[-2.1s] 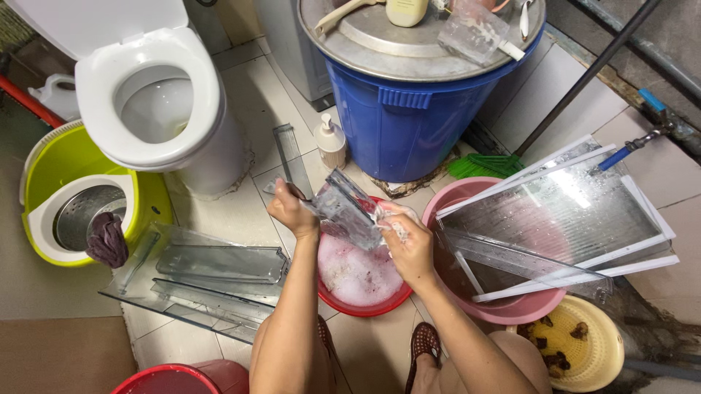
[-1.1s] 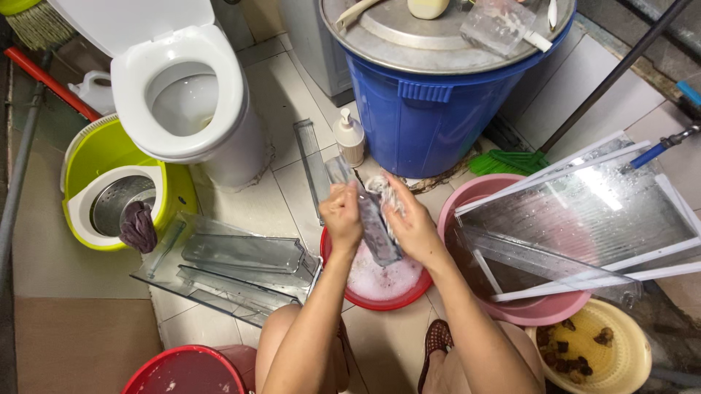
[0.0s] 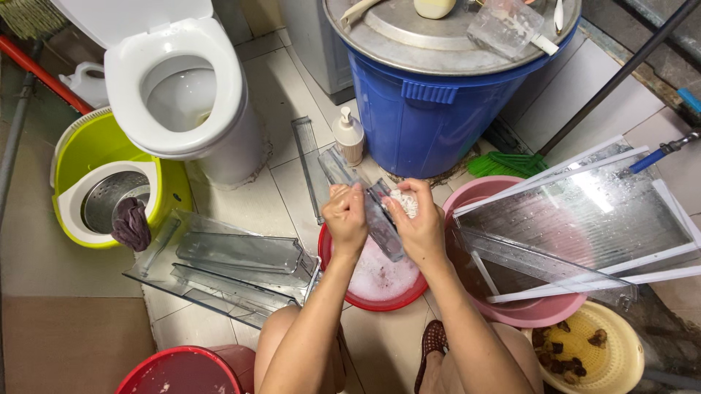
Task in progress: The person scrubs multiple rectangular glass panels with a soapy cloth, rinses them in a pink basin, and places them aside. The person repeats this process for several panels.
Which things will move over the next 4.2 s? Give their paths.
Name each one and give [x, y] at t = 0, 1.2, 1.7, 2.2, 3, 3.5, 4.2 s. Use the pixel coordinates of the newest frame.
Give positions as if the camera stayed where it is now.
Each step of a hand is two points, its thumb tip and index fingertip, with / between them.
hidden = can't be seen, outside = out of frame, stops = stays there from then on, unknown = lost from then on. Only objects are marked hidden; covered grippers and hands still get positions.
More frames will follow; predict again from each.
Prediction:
clear plastic fridge door bin: [370, 210] [374, 218] [345, 203] [338, 200] [365, 214] [354, 202] [347, 214]
white soapy cloth: [403, 204] [398, 217] [402, 210] [371, 210] [386, 207] [398, 213] [379, 219]
left hand: [361, 185]/[359, 209] [348, 187]/[345, 213] [294, 177]/[305, 200] [287, 176]/[302, 198] [334, 184]/[336, 211] [304, 175]/[317, 198] [299, 189]/[309, 200]
right hand: [389, 199]/[402, 185] [391, 209]/[384, 194] [394, 205]/[401, 191] [368, 224]/[366, 213] [395, 197]/[392, 189] [395, 209]/[392, 208] [399, 200]/[389, 211]

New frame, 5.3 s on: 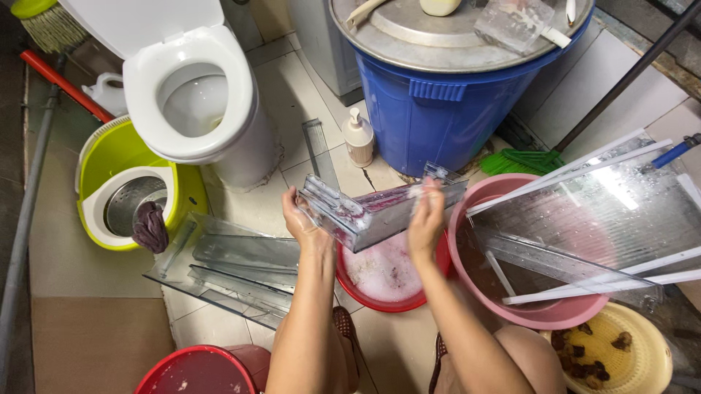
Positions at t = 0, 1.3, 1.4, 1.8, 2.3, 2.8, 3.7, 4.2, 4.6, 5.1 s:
clear plastic fridge door bin: [378, 211] [433, 185] [438, 196] [424, 196] [349, 208] [291, 168] [325, 154] [329, 161] stops
white soapy cloth: [421, 193] [455, 193] [425, 179] [391, 215] [376, 216] [378, 222] [385, 216] [383, 224] [403, 225] [522, 256]
left hand: [291, 188]/[303, 192] [341, 210]/[330, 180] [351, 215]/[338, 183] [344, 219]/[327, 187] [295, 226]/[272, 211] [281, 196]/[254, 211] [322, 188]/[301, 206] [330, 202]/[310, 216] [340, 200]/[321, 201] [425, 244]/[431, 238]
right hand: [423, 195]/[421, 186] [465, 173]/[455, 179] [427, 181]/[424, 178] [402, 223]/[399, 214] [375, 224]/[378, 217] [378, 215]/[376, 212] [387, 207]/[382, 207] [384, 215]/[382, 213] [403, 213]/[402, 212] [529, 260]/[528, 249]

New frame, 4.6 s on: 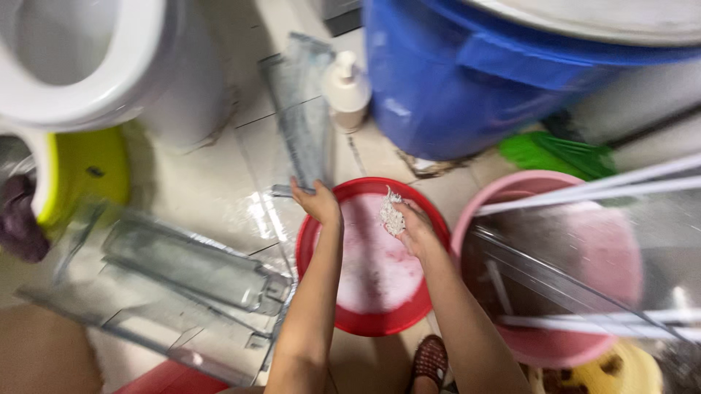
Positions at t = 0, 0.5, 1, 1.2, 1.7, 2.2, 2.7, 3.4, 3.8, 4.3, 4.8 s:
long ribbed clear plastic panel: [570, 295] [565, 294] [564, 270] [505, 255] [318, 233] [326, 233] [347, 245] [375, 246] [426, 239] [484, 221] [493, 208]
white soapy cloth: [392, 216] [524, 260] [550, 245] [485, 226] [408, 228] [392, 257] [358, 215] [395, 209] [392, 224] [325, 265] [330, 260]
left hand: [315, 176]/[289, 175] [416, 241]/[424, 233] [411, 240]/[406, 224] [404, 214]/[389, 184] [233, 232]/[237, 214] [265, 226]/[264, 211] [262, 232]/[265, 223] [276, 249]/[279, 231] [299, 242]/[306, 227] [306, 234]/[319, 216] [310, 229]/[330, 220]
right hand: [394, 202]/[392, 198] [531, 267]/[532, 254] [559, 262]/[557, 237] [492, 235]/[490, 215] [393, 239]/[404, 226] [384, 260]/[385, 240] [359, 211]/[363, 207] [382, 210]/[384, 200] [376, 221]/[387, 211] [327, 280]/[311, 270] [330, 267]/[324, 259]

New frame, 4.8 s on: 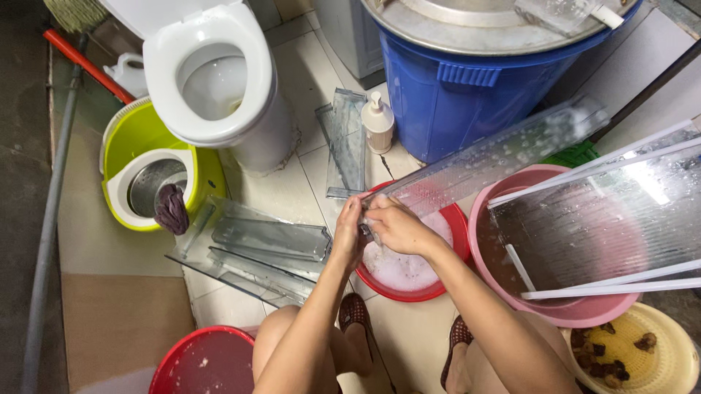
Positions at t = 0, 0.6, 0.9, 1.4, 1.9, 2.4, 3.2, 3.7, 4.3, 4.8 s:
long ribbed clear plastic panel: [476, 166] [464, 169] [457, 183] [455, 180] [448, 196] [436, 183] [443, 172] [451, 186] [449, 195] [443, 169]
white soapy cloth: [371, 222] [373, 226] [378, 218] [435, 180] [385, 204] [412, 190] [390, 219] [427, 198] [460, 184] [386, 216]
left hand: [357, 199]/[370, 196] [362, 199]/[371, 196] [362, 202]/[372, 198] [357, 198]/[369, 196] [360, 212]/[368, 202] [363, 210]/[370, 195] [367, 207]/[372, 192] [371, 218]/[379, 202] [361, 222]/[372, 204] [364, 206]/[370, 195]
right hand: [371, 226]/[367, 223] [368, 223]/[370, 226] [372, 219]/[371, 205] [437, 173]/[444, 164] [391, 204]/[380, 191] [403, 191]/[423, 172] [380, 225]/[376, 209] [422, 198]/[428, 184] [445, 182]/[470, 166] [366, 240]/[365, 216]

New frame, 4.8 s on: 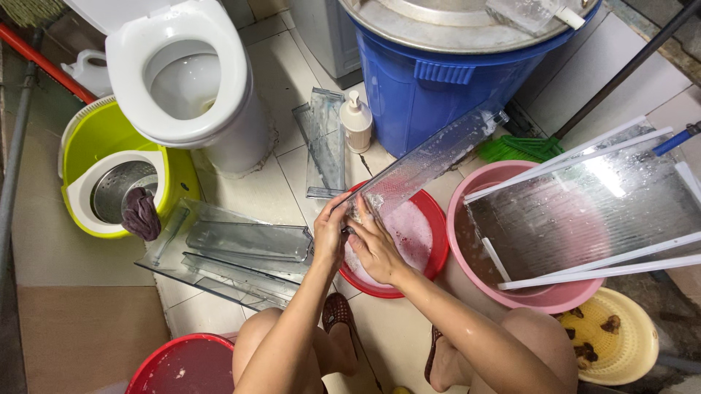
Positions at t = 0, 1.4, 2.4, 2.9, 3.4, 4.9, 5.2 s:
long ribbed clear plastic panel: [422, 166] [424, 198] [378, 203] [363, 200] [356, 195] [316, 190] [339, 188]
white soapy cloth: [367, 213] [385, 216] [367, 200] [418, 190] [427, 203] [406, 200] [352, 184]
left hand: [345, 204]/[350, 193] [345, 203]/[352, 201] [326, 199]/[345, 185] [303, 197]/[320, 183] [295, 187]/[315, 176] [342, 196]/[344, 184] [372, 203]/[370, 190]
right hand: [348, 238]/[346, 214] [386, 223]/[381, 203] [372, 207]/[371, 190] [410, 196]/[418, 182] [426, 217]/[421, 191] [406, 201]/[402, 193] [363, 194]/[359, 182]

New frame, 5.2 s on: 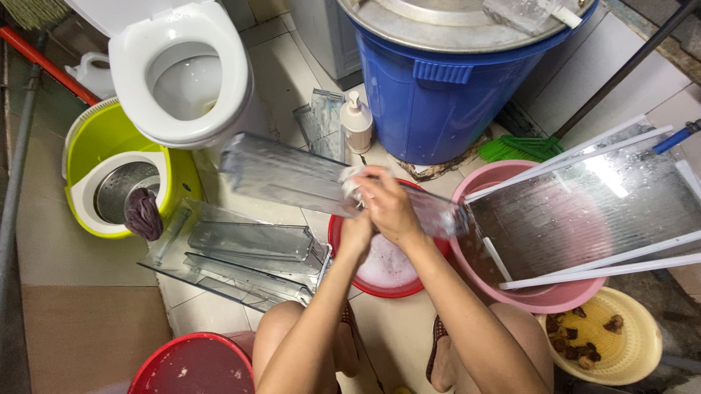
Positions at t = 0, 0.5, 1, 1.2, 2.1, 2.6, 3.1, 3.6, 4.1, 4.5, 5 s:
long ribbed clear plastic panel: [340, 188] [305, 185] [310, 187] [320, 190] [305, 200] [323, 201] [357, 228] [313, 184] [308, 182] [335, 210] [317, 200]
white soapy cloth: [353, 184] [414, 198] [388, 203] [410, 208] [419, 191] [420, 208] [434, 203] [435, 199] [400, 199] [429, 206] [420, 200]
left hand: [373, 203]/[370, 190] [356, 204]/[343, 181] [355, 209]/[342, 185] [365, 208]/[354, 184] [348, 198]/[335, 178] [369, 213]/[362, 195] [389, 224]/[386, 202] [358, 204]/[345, 180] [361, 212]/[351, 188] [380, 218]/[370, 194] [364, 204]/[360, 190]
right hand: [363, 193]/[359, 181] [414, 199]/[413, 195] [390, 223]/[381, 196] [415, 231]/[410, 209] [422, 192]/[423, 184] [420, 206]/[428, 193] [419, 210]/[425, 198] [433, 193]/[437, 176] [404, 207]/[404, 185] [423, 212]/[427, 207] [414, 204]/[424, 194]

